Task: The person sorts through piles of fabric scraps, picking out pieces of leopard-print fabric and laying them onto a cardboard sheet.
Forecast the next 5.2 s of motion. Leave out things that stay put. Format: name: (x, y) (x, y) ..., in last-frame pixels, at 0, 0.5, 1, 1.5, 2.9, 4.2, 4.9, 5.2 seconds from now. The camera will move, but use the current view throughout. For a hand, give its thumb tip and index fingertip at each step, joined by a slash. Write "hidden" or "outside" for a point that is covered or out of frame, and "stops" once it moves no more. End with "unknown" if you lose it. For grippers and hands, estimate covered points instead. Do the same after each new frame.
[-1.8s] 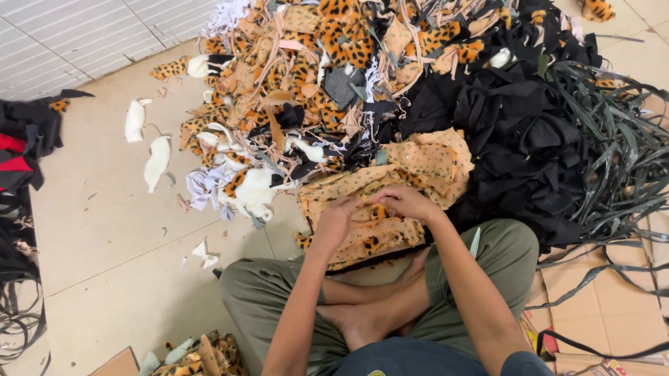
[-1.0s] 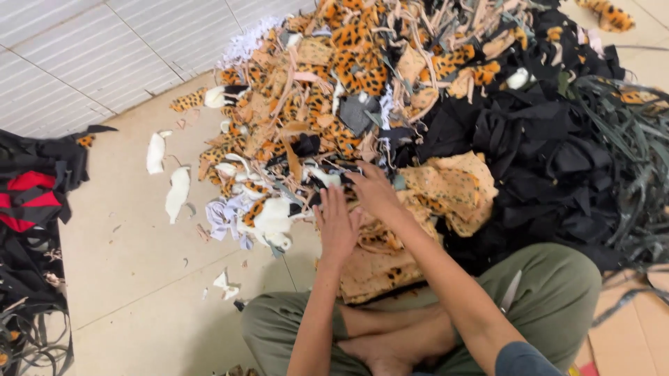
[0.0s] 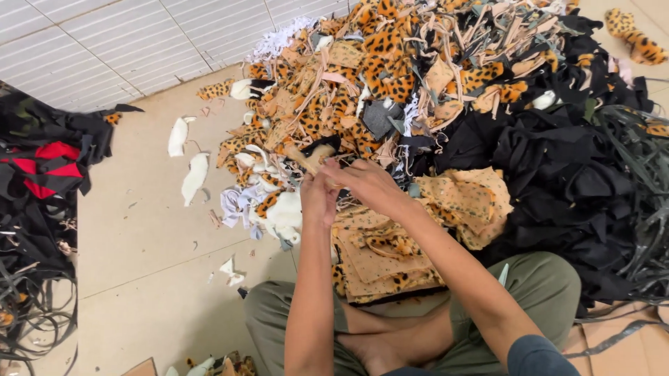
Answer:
narrow tan fabric strip: (305, 161) (397, 212) (417, 228) (415, 245) (413, 233) stops
left hand: (322, 168)/(320, 164) (339, 214)/(347, 212) (397, 229)/(396, 218) (378, 233)/(374, 226) (390, 246)/(383, 221) (377, 195)/(369, 198) (379, 200)/(376, 203) (354, 186)/(351, 184)
right hand: (347, 183)/(329, 176) (415, 200)/(412, 201) (425, 215)/(417, 212) (434, 233)/(427, 237) (368, 157)/(373, 168) (386, 183)/(383, 183) (362, 175)/(377, 185) (362, 166)/(373, 174)

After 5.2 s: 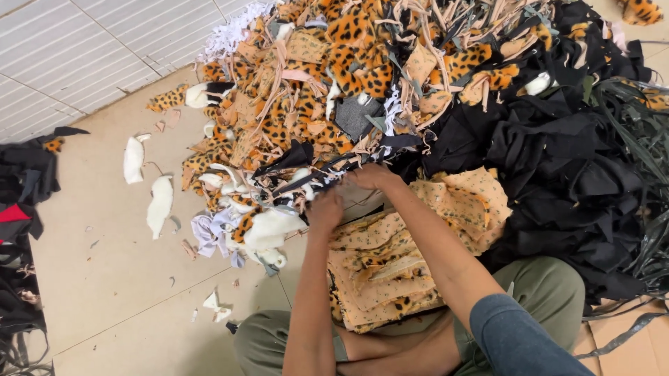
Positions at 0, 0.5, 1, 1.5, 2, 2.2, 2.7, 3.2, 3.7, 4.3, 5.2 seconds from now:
small leopard-print scrap: hidden hidden hidden (330, 147) (349, 128) (366, 121) (385, 250) (413, 287) (421, 295) (404, 285) (404, 290)
left hand: (338, 196)/(335, 192) (322, 191)/(324, 198) (317, 212)/(321, 212) (359, 204)/(356, 201) (357, 185)/(348, 178) (343, 184)/(348, 181) (334, 194)/(375, 194) (381, 284)/(383, 257) (399, 285)/(388, 262) (348, 285)/(363, 281) (393, 279)/(372, 247)
right hand: (342, 177)/(357, 181) (362, 193)/(354, 199) (364, 190)/(374, 197) (332, 171)/(341, 153) (356, 122)/(366, 117) (376, 112)/(375, 115) (391, 216)/(380, 202) (430, 260)/(427, 254) (418, 275)/(412, 272) (430, 257)/(436, 257) (399, 192)/(414, 164)

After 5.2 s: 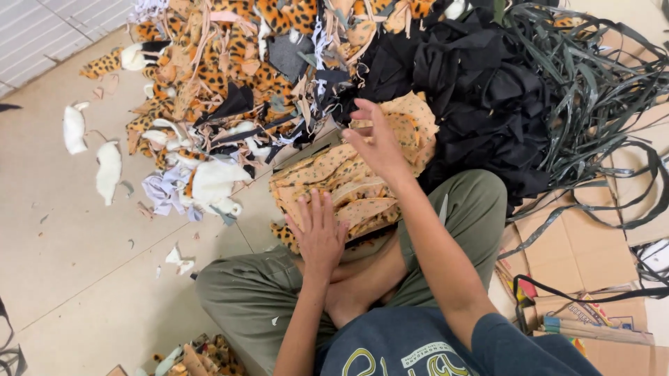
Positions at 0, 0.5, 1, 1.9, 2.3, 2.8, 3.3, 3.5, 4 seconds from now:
oblong leopard-print fabric piece: (402, 129) (389, 128) (375, 118) (307, 163) (317, 149) (322, 152) (319, 151) (324, 131) (327, 154)
left hand: (350, 221)/(327, 193) (371, 192)/(350, 166) (372, 145)/(357, 132) (296, 164)/(289, 168) (287, 150)/(299, 137) (285, 164)/(289, 151) (296, 145)/(303, 133) (307, 124)/(318, 112) (288, 168)/(290, 158)
right hand: (345, 132)/(357, 102) (404, 126)/(413, 119) (387, 118)/(394, 113) (348, 149)/(350, 142) (350, 135)/(349, 143) (359, 133)/(363, 132) (350, 138)/(341, 128) (353, 98)/(330, 110) (359, 144)/(356, 143)

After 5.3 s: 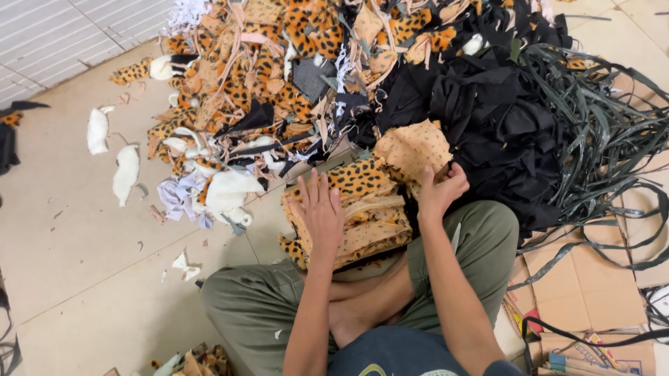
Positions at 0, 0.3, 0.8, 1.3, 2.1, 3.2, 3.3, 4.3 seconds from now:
wide leopard-print fabric piece: (414, 149) (405, 145) (328, 227) (330, 237) (317, 220) (319, 218) (321, 216) (314, 209)
long leopard-print fabric piece: hidden hidden (414, 143) (414, 143) (414, 143) (414, 143) (414, 143) (381, 145)
left hand: (336, 188)/(325, 174) (316, 176)/(342, 167) (302, 192)/(336, 192) (290, 193)/(330, 200) (294, 186)/(294, 191) (299, 186)/(316, 170) (297, 187)/(313, 169) (349, 154)/(385, 160)
right hand: (425, 167)/(454, 163) (408, 148)/(416, 148) (353, 222)/(349, 215) (352, 211)/(359, 213) (335, 244)/(337, 225) (331, 188)/(338, 176) (330, 189)/(338, 178) (386, 164)/(383, 156)

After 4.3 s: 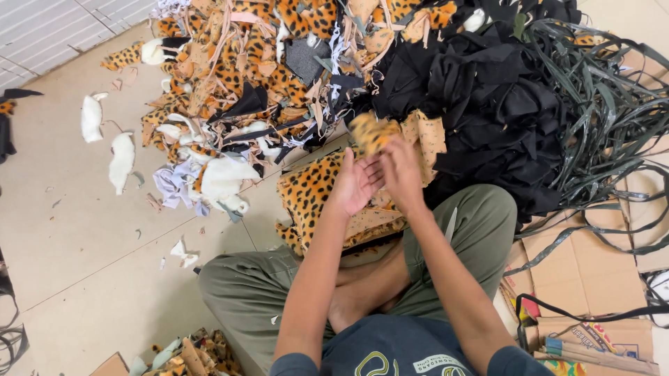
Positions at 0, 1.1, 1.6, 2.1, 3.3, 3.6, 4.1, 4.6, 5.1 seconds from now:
long leopard-print fabric piece: (376, 136) (364, 191) (357, 187) (354, 199) (345, 202) stops
left hand: (345, 144)/(382, 150) (370, 229)/(366, 218) (352, 217)/(351, 219) (319, 180)/(318, 176) (320, 217)/(295, 208) (337, 204)/(319, 182) (335, 206)/(309, 185) (296, 199)/(296, 196) (274, 189)/(275, 191)
right hand: (382, 155)/(379, 146) (351, 150)/(351, 143) (360, 138)/(362, 134) (382, 196)/(384, 186) (368, 184)/(379, 176) (342, 191)/(340, 166) (362, 165)/(373, 144) (373, 159)/(380, 154) (370, 160)/(378, 159)

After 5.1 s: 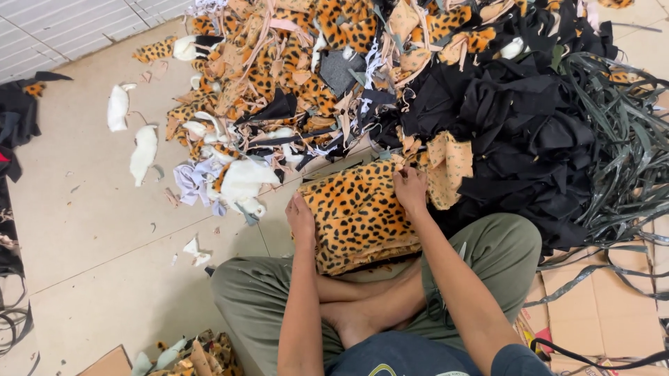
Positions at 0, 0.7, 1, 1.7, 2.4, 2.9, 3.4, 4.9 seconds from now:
plain brown cardboard sheet: (600, 301) (600, 301) (600, 301) (600, 301) (600, 301) (581, 296) (611, 307) (375, 218)
left hand: (295, 193)/(295, 194) (301, 190)/(306, 188) (299, 188)/(302, 187) (332, 197)/(314, 178) (515, 214)/(522, 193) (571, 301)/(574, 268) (594, 256)/(588, 244) (335, 200)/(333, 193)
right hand: (394, 173)/(401, 173) (393, 170)/(404, 168) (388, 169)/(403, 168) (383, 181)/(388, 159) (534, 197)/(538, 181) (626, 304)/(649, 305) outside (419, 196)/(427, 184)

